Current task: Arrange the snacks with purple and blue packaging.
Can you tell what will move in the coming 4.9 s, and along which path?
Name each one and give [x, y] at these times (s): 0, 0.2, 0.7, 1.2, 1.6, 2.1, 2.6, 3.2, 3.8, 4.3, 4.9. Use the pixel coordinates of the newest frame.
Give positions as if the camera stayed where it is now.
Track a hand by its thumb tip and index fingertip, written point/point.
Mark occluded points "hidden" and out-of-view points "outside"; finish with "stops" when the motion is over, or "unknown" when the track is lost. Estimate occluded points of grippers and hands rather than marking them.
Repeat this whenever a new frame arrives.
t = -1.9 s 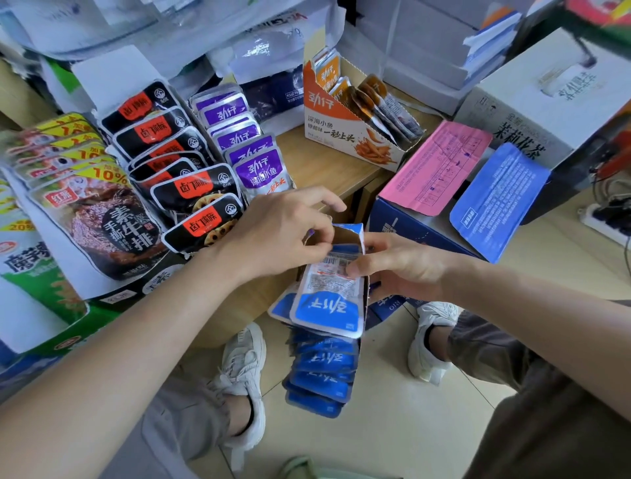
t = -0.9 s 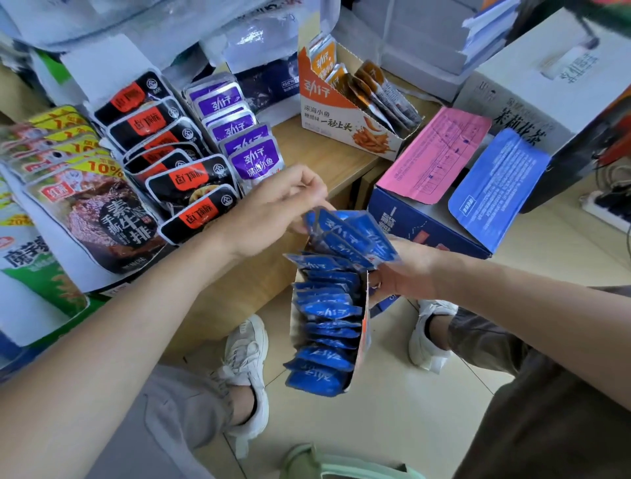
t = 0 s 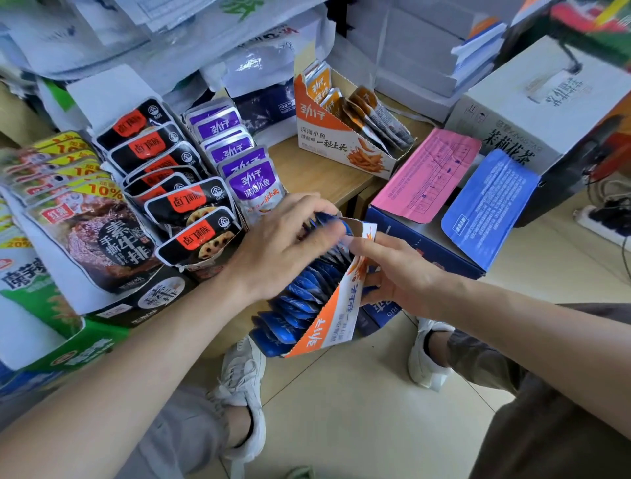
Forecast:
display box of blue snack packets: [317, 294] [328, 279] [452, 172] [434, 76] [403, 115] [399, 104] [315, 121] [300, 142] stops
left hand: [340, 226]/[336, 212] [365, 275]/[350, 195] [409, 203]/[437, 101] [345, 133]/[399, 50] [327, 161]/[372, 96] [344, 139]/[333, 87] [282, 139]/[282, 88] [300, 146]/[292, 132] [288, 141]/[289, 118] [285, 142]/[288, 132] [281, 140]/[279, 145]
right hand: [342, 242]/[343, 251] [355, 228]/[353, 233] [444, 149]/[439, 158] [438, 87]/[408, 105] [394, 124]/[411, 79] [375, 168]/[401, 124] [317, 192]/[344, 143] [336, 202]/[314, 146] [336, 174]/[324, 156] [330, 195]/[316, 150] [322, 192]/[314, 159]

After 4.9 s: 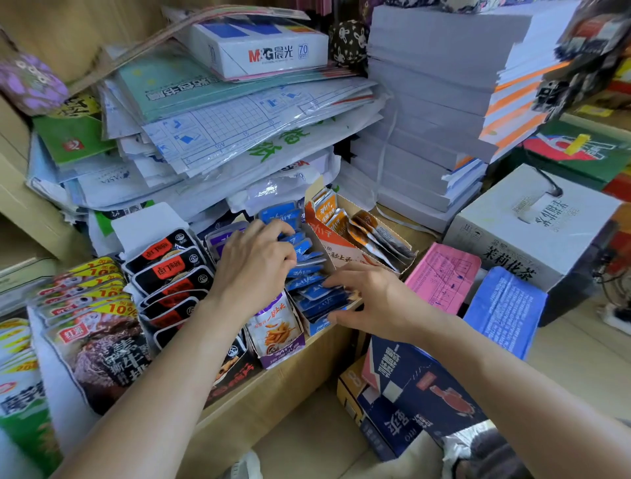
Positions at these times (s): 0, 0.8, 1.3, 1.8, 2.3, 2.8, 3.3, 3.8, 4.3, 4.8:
blue snack packet: hidden [306, 260] [321, 249] [355, 238] [301, 207] [282, 231] [283, 223] stops
left hand: [291, 258]/[289, 263] [285, 249]/[285, 255] [290, 251]/[290, 254] [322, 272]/[341, 224] [285, 212]/[284, 206] [271, 230]/[270, 218] [275, 236]/[281, 226] [283, 242]/[289, 237] [298, 258]/[305, 234] [302, 282]/[302, 280]
right hand: [328, 310]/[321, 277] [328, 266]/[323, 256] [351, 236]/[347, 236] [394, 218]/[387, 218] [356, 233]/[353, 222] [312, 294]/[301, 250] [317, 297]/[304, 251] [321, 296]/[313, 247] [332, 306]/[320, 266] [347, 281]/[338, 272]

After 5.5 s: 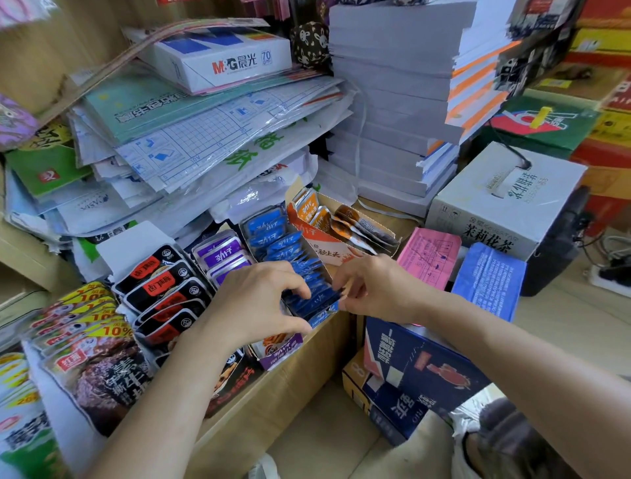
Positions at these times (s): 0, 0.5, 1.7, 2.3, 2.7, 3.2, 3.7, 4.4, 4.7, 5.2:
bunch of orange snack packets: [363, 229] [363, 229] [363, 229] [363, 229] [354, 228] [341, 247] [334, 244] [345, 254] stops
left hand: [318, 324]/[310, 295] [310, 307]/[303, 298] [268, 243]/[259, 210] [245, 236]/[252, 219] [332, 256]/[330, 222] [342, 267]/[332, 253] [307, 219]/[302, 196] [330, 237]/[316, 230] [326, 234]/[325, 225] [328, 212]/[334, 205]
right hand: [340, 300]/[333, 288] [332, 288]/[332, 284] [292, 306]/[291, 256] [274, 284]/[271, 237] [351, 231]/[364, 195] [344, 267]/[353, 238] [335, 253]/[327, 207] [346, 243]/[341, 213] [349, 238]/[349, 210] [339, 251]/[348, 236]

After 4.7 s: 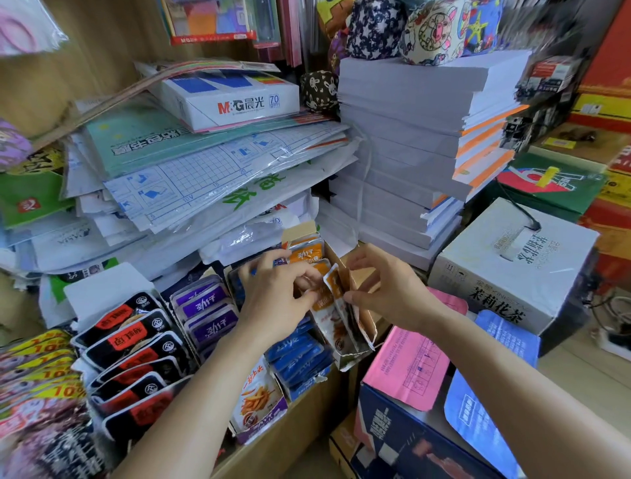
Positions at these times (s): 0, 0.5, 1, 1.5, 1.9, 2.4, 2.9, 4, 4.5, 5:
bunch of orange snack packets: [341, 311] [342, 311] [345, 317] [349, 321] [360, 328] [354, 322] [364, 327] stops
left hand: [321, 289]/[320, 279] [324, 266]/[332, 257] [322, 309]/[341, 282] [325, 302]/[331, 289] [320, 289]/[321, 274] [323, 289]/[329, 293] [333, 296]/[334, 292] [316, 284]/[322, 262] [329, 291]/[330, 277] [328, 271]/[334, 262]
right hand: [345, 295]/[347, 265] [334, 310]/[345, 294] [349, 305]/[336, 276] [347, 314]/[331, 276] [364, 329]/[348, 311] [355, 315]/[338, 280] [368, 324]/[354, 300] [385, 336]/[362, 309] [383, 335]/[355, 289] [378, 337]/[349, 295]

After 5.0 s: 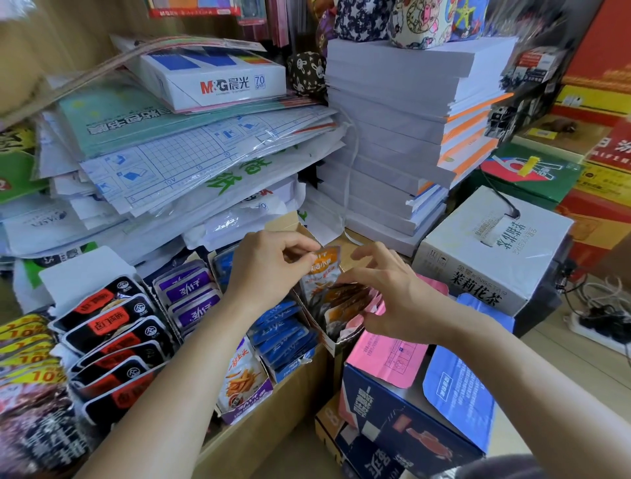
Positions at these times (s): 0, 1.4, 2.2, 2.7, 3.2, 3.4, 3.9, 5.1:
bunch of orange snack packets: [347, 307] [338, 307] [337, 307] [337, 306] [348, 314] [344, 308] [338, 291] [325, 278]
orange snack packet: hidden hidden [304, 272] [310, 278] [312, 268] [311, 265] [312, 255] hidden
left hand: [313, 256]/[319, 246] [295, 253]/[300, 249] [307, 273]/[300, 253] [306, 277]/[299, 273] [300, 247]/[295, 247] [298, 247]/[295, 245] [301, 256]/[298, 242] [303, 283]/[300, 236]
right hand: [362, 319]/[334, 279] [351, 317]/[332, 270] [348, 316]/[329, 271] [350, 317]/[332, 270] [355, 335]/[336, 285] [353, 324]/[340, 280] [347, 296]/[334, 250] [335, 280]/[335, 236]

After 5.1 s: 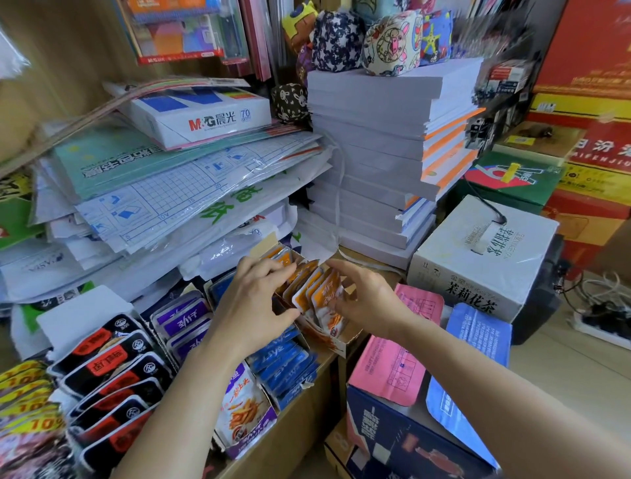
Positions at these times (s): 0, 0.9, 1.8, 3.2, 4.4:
display box of blue snack packets: [274, 352] [274, 352] [274, 352] [274, 352] [256, 328]
display box of orange snack packets: [312, 294] [312, 294] [312, 294] [296, 304] [283, 335]
bunch of orange snack packets: [321, 298] [321, 301] [320, 306] [321, 299] [310, 310]
left hand: [300, 306]/[293, 259] [306, 294]/[293, 270] [291, 294]/[286, 295] [266, 282]/[276, 259] [301, 378]/[301, 345]
right hand: [332, 300]/[328, 256] [323, 298]/[324, 259] [318, 316]/[302, 271] [329, 322]/[331, 266] [324, 318]/[313, 272]

